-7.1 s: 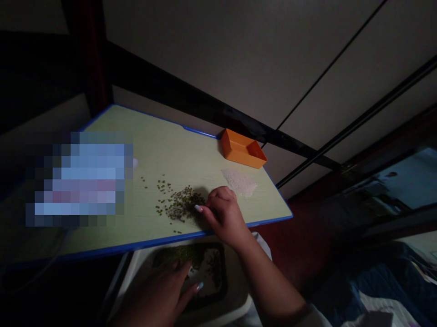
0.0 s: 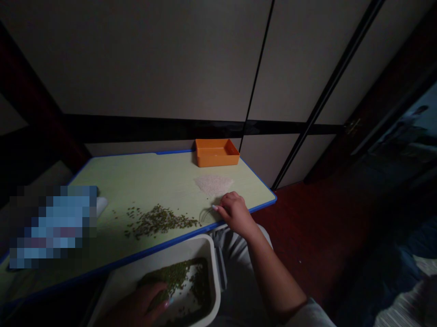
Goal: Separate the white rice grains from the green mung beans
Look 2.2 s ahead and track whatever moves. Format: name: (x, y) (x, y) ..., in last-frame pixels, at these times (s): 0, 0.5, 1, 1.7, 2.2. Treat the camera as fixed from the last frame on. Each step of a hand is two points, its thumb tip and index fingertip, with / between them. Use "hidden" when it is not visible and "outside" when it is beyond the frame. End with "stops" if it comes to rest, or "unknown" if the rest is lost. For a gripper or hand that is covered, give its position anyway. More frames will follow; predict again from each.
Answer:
small clear plastic scoop: (208, 215) (206, 218) (207, 218) (220, 209) (206, 215)
right hand: (212, 208)/(218, 213) (209, 213)/(216, 220) (212, 213)/(218, 221) (226, 204)/(230, 212) (211, 212)/(215, 220)

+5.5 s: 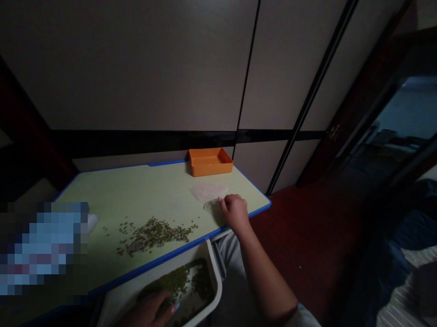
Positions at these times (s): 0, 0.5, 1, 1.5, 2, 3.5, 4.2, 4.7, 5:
small clear plastic scoop: (212, 206) (208, 207) (192, 220) (202, 225) (199, 226) (208, 223) (206, 228) stops
right hand: (221, 200)/(221, 208) (214, 200)/(215, 207) (199, 213)/(203, 218) (210, 216)/(213, 223) (206, 219)/(210, 226) (215, 216)/(218, 224) (213, 221)/(220, 227) stops

